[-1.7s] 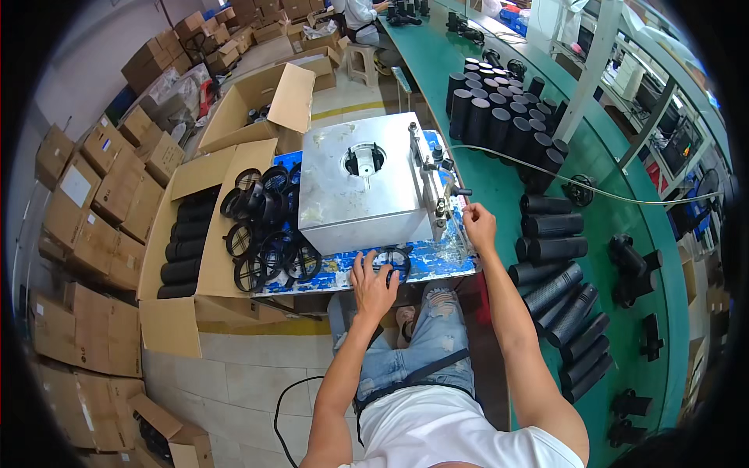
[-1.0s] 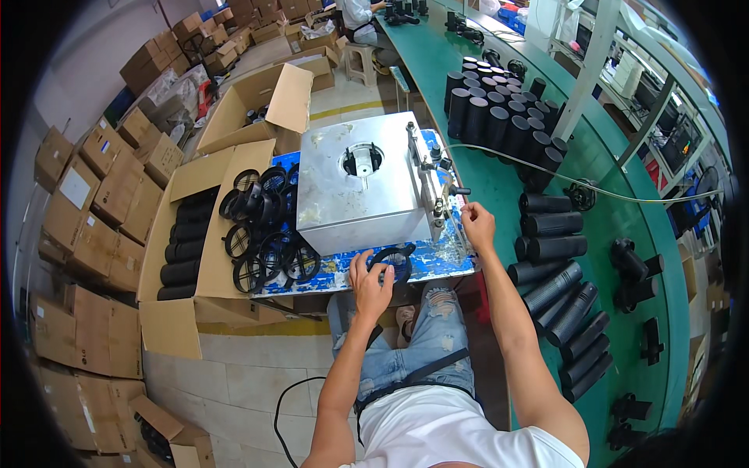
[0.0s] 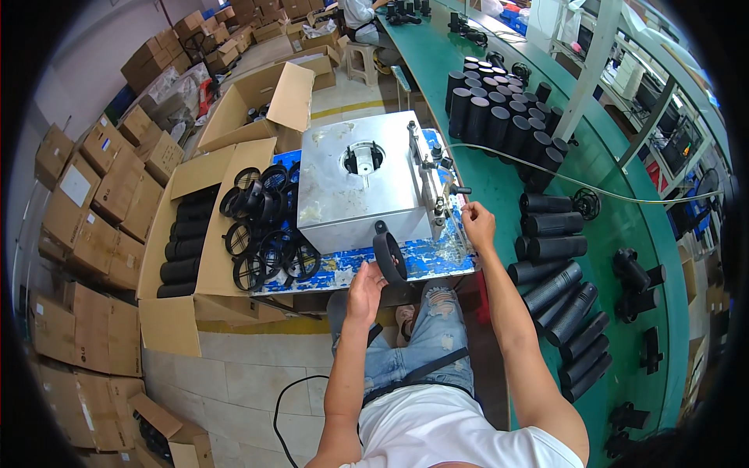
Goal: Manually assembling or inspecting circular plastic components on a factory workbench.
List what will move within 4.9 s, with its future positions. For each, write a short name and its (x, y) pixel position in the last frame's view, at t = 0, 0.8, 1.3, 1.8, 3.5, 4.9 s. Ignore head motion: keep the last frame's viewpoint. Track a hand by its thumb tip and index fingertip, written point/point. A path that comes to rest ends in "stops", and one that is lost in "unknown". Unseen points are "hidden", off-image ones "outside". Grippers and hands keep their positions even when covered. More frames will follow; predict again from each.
black plastic ring with crossbars: (390, 257) (382, 268) (375, 284) (371, 280) (375, 269) (380, 280)
left hand: (361, 263)/(386, 259) (364, 283)/(384, 267) (367, 287)/(381, 270) (360, 285)/(370, 279) (382, 299)/(377, 266) (354, 300)/(380, 275)

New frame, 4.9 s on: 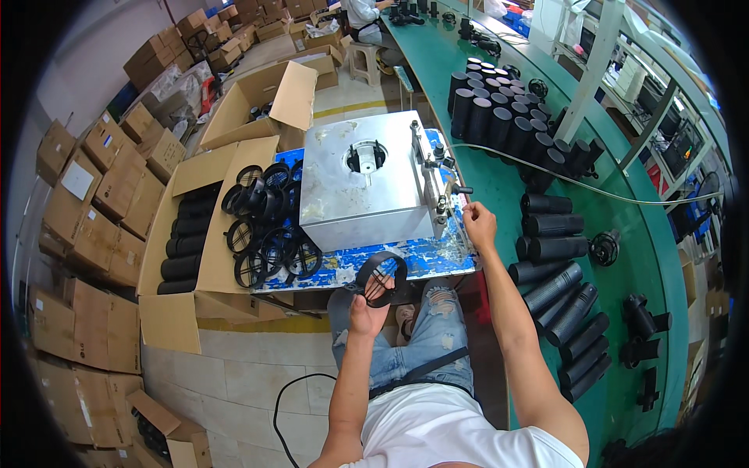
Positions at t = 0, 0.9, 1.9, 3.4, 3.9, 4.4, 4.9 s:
left hand: (356, 298)/(382, 273) (361, 283)/(382, 279) (368, 285)/(366, 276) (383, 286)/(382, 274) stops

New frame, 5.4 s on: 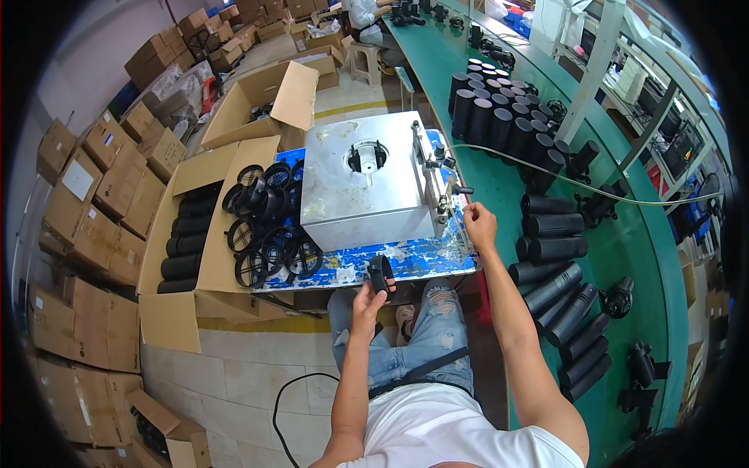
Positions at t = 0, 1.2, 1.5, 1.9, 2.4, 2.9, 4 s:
black plastic ring with crossbars: (382, 276) (390, 301) (412, 310) (406, 319) (407, 309) (409, 313) (404, 314)
left hand: (383, 291)/(384, 277) (369, 309)/(384, 287) (418, 329)/(412, 306) (412, 338)/(406, 320) (392, 294)/(391, 289) (451, 255)/(445, 246) (442, 236)/(446, 246)
right hand: (467, 211)/(467, 210) (483, 250)/(484, 244) (434, 299)/(426, 300) (412, 316)/(406, 314) (417, 305)/(411, 306) (409, 306)/(405, 311) (407, 307)/(400, 308)

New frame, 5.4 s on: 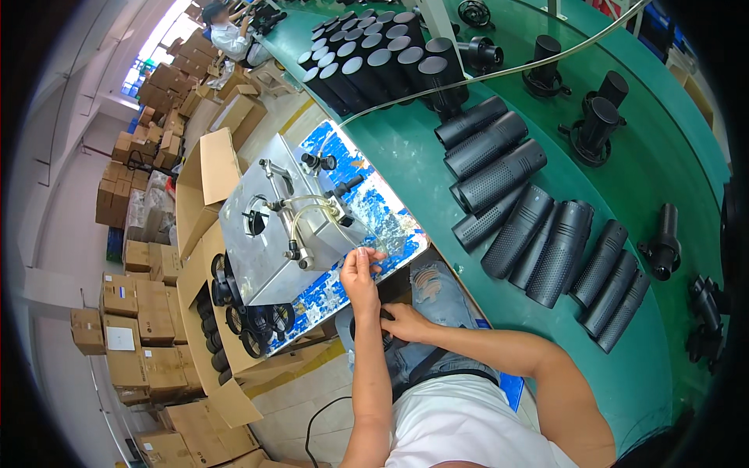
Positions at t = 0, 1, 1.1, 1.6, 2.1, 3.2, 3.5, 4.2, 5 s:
black plastic ring with crossbars: (382, 326) (371, 329) (373, 329) (377, 331) (376, 327) (378, 328) (378, 329) (374, 324) (343, 300)
left hand: (360, 249)/(373, 252) (377, 446)/(399, 467) outside outside outside/(383, 466) (371, 381)/(378, 382) (280, 297)/(285, 292) (353, 312)/(345, 303) (325, 296)/(325, 293)
right hand: (377, 320)/(379, 318) (375, 319)/(381, 324) (377, 319)/(382, 323) (380, 319)/(385, 324) (379, 318)/(383, 323) (376, 319)/(381, 324) (381, 318)/(386, 322) (377, 315)/(381, 320) (370, 234)/(372, 223)

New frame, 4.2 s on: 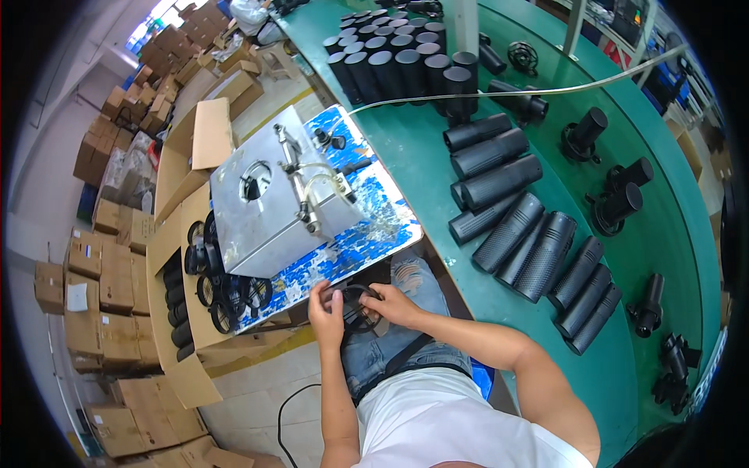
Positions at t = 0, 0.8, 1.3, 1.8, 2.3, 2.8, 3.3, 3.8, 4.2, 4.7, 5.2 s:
black plastic ring with crossbars: (357, 308) (326, 282) (322, 277) (331, 279) (374, 288) (373, 283) (377, 286) (380, 290) (380, 295) (380, 298) (381, 301)
left hand: (337, 293)/(330, 283) (308, 275)/(308, 273) (307, 271)/(311, 272) (314, 277)/(320, 273) (352, 294)/(360, 284) (353, 295)/(356, 282) (359, 293)/(359, 283) (364, 293)/(364, 283) (367, 293)/(364, 283) stops
right hand: (361, 299)/(363, 305) (372, 215)/(375, 205) (391, 217)/(391, 210) (401, 243)/(401, 233) (379, 279)/(377, 274) (385, 272)/(380, 270) (382, 282)/(380, 278) (379, 289)/(378, 280) (379, 296)/(377, 285) stops

